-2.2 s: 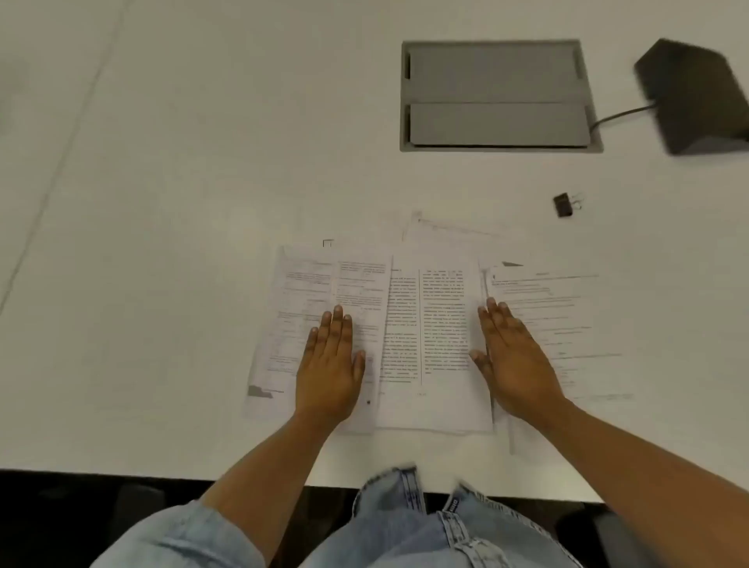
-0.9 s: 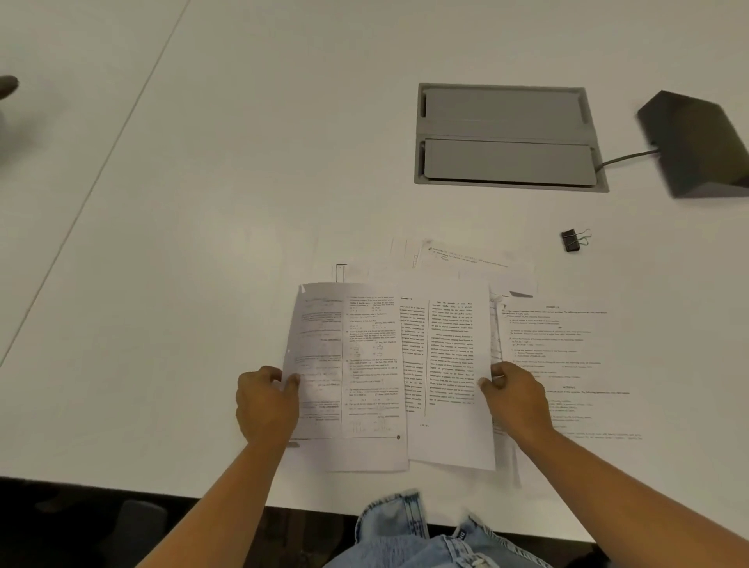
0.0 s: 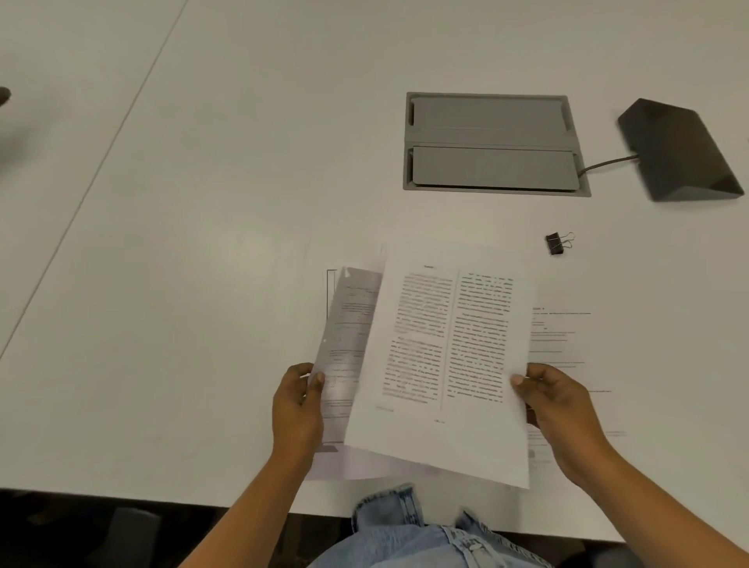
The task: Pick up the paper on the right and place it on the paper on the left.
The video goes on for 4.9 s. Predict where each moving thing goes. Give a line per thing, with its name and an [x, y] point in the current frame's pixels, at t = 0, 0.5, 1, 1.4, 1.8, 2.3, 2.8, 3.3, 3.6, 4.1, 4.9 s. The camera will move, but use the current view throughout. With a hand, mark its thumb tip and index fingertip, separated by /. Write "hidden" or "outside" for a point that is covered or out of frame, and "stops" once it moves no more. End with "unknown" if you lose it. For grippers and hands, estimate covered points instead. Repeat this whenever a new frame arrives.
sheet with two columns of dense text: [447, 361] [436, 382] [417, 372] [390, 379] [378, 381] [368, 371] hidden hidden hidden hidden hidden
exam question sheet: [564, 351] [564, 351] [564, 351] [572, 393] [587, 387] [514, 376] [482, 388] [509, 404] [530, 405] [535, 400] [548, 401]
left hand: [321, 372]/[321, 367] [359, 366]/[381, 371] [354, 375]/[359, 365] [333, 384]/[338, 375] [322, 386]/[326, 376] [362, 382]/[361, 369] [382, 367]/[396, 362] [382, 379]/[363, 369] [388, 403]/[341, 375] [395, 392]/[343, 365] [397, 395]/[340, 365]
right hand: [514, 376]/[509, 371] [486, 394]/[484, 367] [561, 399]/[587, 386] [579, 437]/[626, 431] [624, 420]/[627, 416] [544, 404]/[537, 404] [504, 400]/[502, 372] [564, 402]/[553, 389] [595, 408]/[585, 393] [597, 408]/[585, 398] [604, 412]/[593, 401]

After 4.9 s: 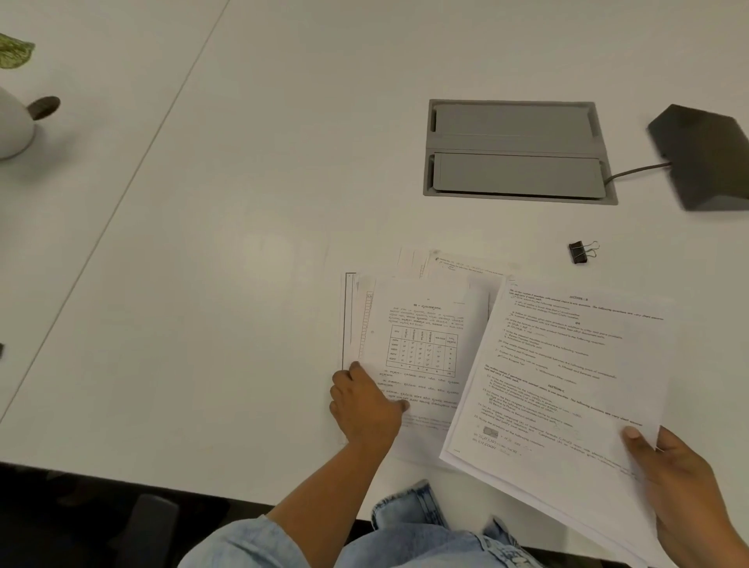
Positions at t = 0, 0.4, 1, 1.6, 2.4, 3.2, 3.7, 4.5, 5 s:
sheets with a central table and text: [421, 361] [420, 363] [416, 362] [374, 339] [488, 373] [493, 359] [484, 350] [351, 381] [339, 377]
sheets with chemistry diagrams: hidden hidden hidden [471, 337] [471, 337] [471, 337] [473, 349] [475, 364] [480, 364]
left hand: [412, 400]/[356, 367] [410, 400]/[342, 366] [382, 383]/[357, 376] [316, 356]/[331, 363] [429, 360]/[411, 340] [452, 357]/[444, 330] [428, 361]/[432, 346] [314, 396]/[319, 394] [306, 392]/[310, 390]
right hand: [627, 427]/[615, 415] [624, 425]/[614, 416] [626, 425]/[614, 418] [639, 426]/[629, 417] [576, 393]/[552, 377] [531, 376]/[538, 340] [544, 367]/[526, 354] [490, 407]/[535, 392] [513, 398]/[527, 406]

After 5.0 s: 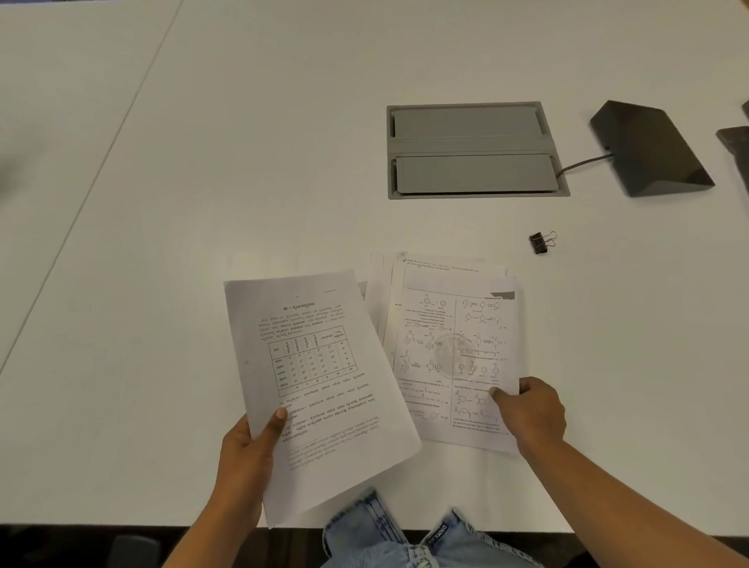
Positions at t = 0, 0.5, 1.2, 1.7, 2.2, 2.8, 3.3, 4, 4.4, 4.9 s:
sheets with a central table and text: [318, 386] [319, 382] [320, 374] [360, 368] [357, 335] [361, 321] [356, 333] hidden hidden hidden
sheets with chemistry diagrams: [456, 358] [456, 356] [478, 353] [527, 348] [488, 339] [497, 336] [500, 339] [492, 392] [478, 401] [503, 378]
left hand: [286, 406]/[290, 403] [287, 401]/[289, 397] [286, 393]/[289, 390] [324, 384]/[328, 377] [370, 350]/[390, 344] [373, 349]/[391, 341] [383, 359]/[386, 344] [355, 398]/[351, 382] [356, 408]/[357, 392] [350, 408]/[348, 390]
right hand: [491, 388]/[504, 395] [484, 382]/[503, 382] [520, 374]/[522, 372] [569, 381]/[564, 376] [532, 378]/[521, 369] [539, 381]/[528, 366] [544, 386]/[532, 368] [539, 423]/[535, 414] [502, 428]/[533, 410] [542, 415]/[549, 408]

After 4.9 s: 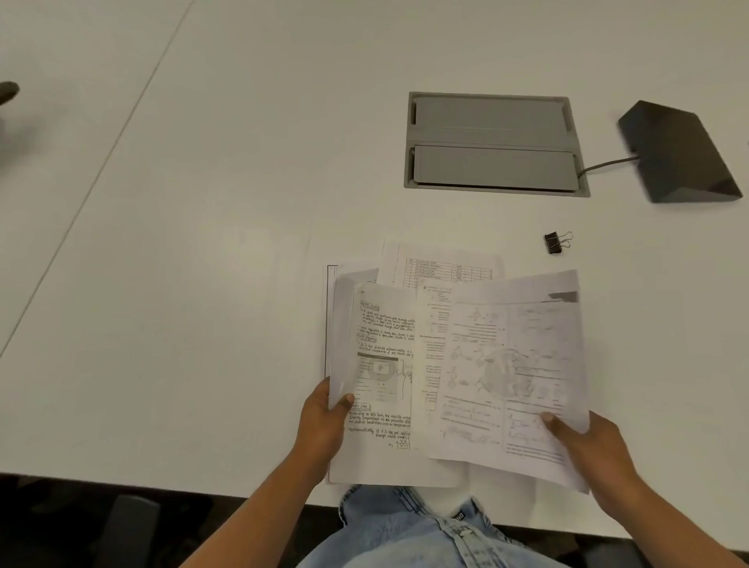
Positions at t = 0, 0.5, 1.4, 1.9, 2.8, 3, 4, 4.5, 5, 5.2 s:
sheets with chemistry diagrams: [506, 375] [457, 367] [507, 391] [534, 398] [573, 401] [576, 402] hidden hidden hidden hidden
mostly blank sheets with a small table: [445, 267] [445, 267] [445, 267] [421, 321] [418, 316] [399, 308] [485, 360] [488, 374] [531, 375] [536, 376]
grey two-column printed sheets: hidden hidden [368, 310] [368, 310] [368, 310] [368, 310] [368, 310] [368, 310] [368, 310] [392, 333]
left hand: [351, 392]/[350, 375] [386, 383]/[387, 363] [389, 364]/[364, 359] [420, 356]/[368, 335] [352, 329]/[355, 330] [322, 337]/[335, 336] [432, 369]/[424, 350] [435, 368]/[424, 345] [405, 379]/[360, 368] [409, 381]/[357, 364]
right hand: [542, 414]/[549, 408] [504, 403]/[507, 379] [554, 413]/[547, 396] [584, 428]/[578, 413] [623, 431]/[616, 419] [623, 423]/[618, 413] [539, 390]/[528, 391] [543, 405]/[529, 384] [586, 407]/[572, 392] [588, 407]/[577, 393]

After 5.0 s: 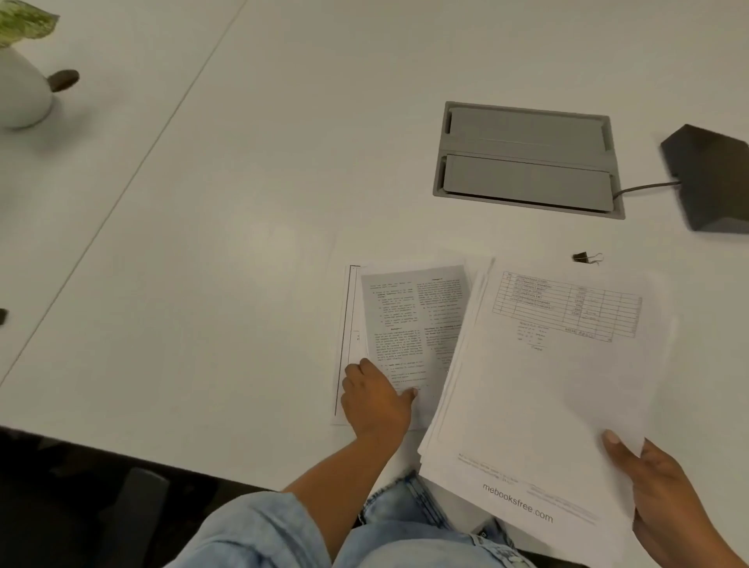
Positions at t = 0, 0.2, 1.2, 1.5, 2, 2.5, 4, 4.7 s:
mostly blank sheets with a small table: [550, 396] [555, 397] [557, 397] [566, 398] [561, 398] [570, 402] hidden hidden
grey two-column printed sheets: [412, 337] [414, 338] [427, 340] [429, 347] [420, 353] [377, 311] [516, 378] [542, 381]
sheets headed Banking System: hidden hidden hidden hidden hidden hidden [398, 316] [410, 330]
left hand: [419, 386]/[374, 370] [422, 389]/[372, 366] [421, 378]/[399, 366] [381, 358]/[378, 353] [380, 360]/[376, 361] [321, 325]/[330, 319] [427, 340]/[428, 353] [399, 372]/[364, 347]
right hand: [605, 435]/[592, 417] [607, 435]/[596, 419] [609, 435]/[599, 419] [620, 437]/[611, 422] [614, 435]/[606, 423] [626, 438]/[616, 424] [572, 413]/[560, 394] [596, 425]/[591, 408]

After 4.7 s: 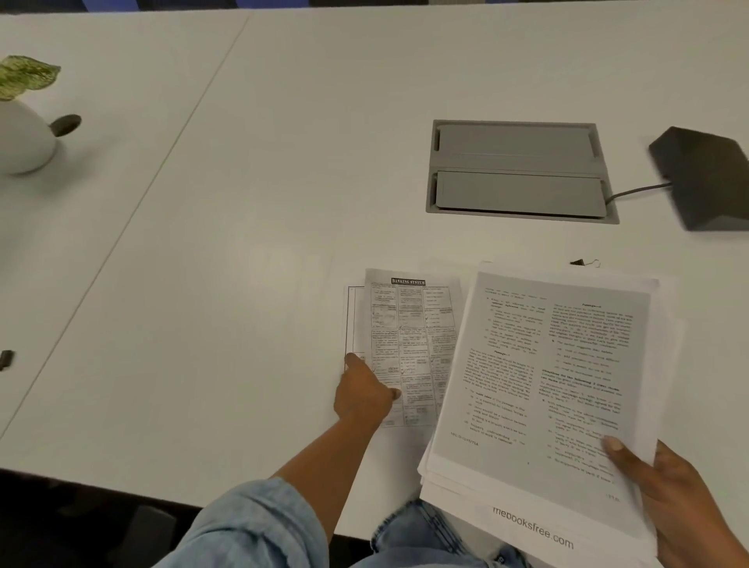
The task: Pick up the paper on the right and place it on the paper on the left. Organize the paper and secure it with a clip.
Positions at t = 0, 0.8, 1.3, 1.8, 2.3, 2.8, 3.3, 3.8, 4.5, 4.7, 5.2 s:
sheets headed Banking System: [410, 349] [393, 364] [384, 359] [381, 327] [489, 369] [484, 378] [508, 335] [509, 336] [503, 327] [496, 328] [492, 307]
left hand: [401, 392]/[365, 369] [390, 394]/[334, 377] [344, 374]/[344, 376] [323, 353]/[337, 343] [421, 369]/[433, 365] [435, 371]/[439, 353] [459, 314]/[452, 284] [465, 308]/[465, 289] [460, 293]/[462, 276] [463, 311]/[464, 287] [443, 281]/[442, 269]
right hand: [603, 440]/[597, 421] [598, 444]/[590, 429] [606, 447]/[597, 432] [605, 445]/[591, 428] [539, 417]/[524, 395] [569, 378]/[530, 387] [550, 331]/[555, 292] [555, 325]/[557, 291] [567, 306]/[598, 250] [567, 316]/[600, 248] [555, 312]/[542, 296]

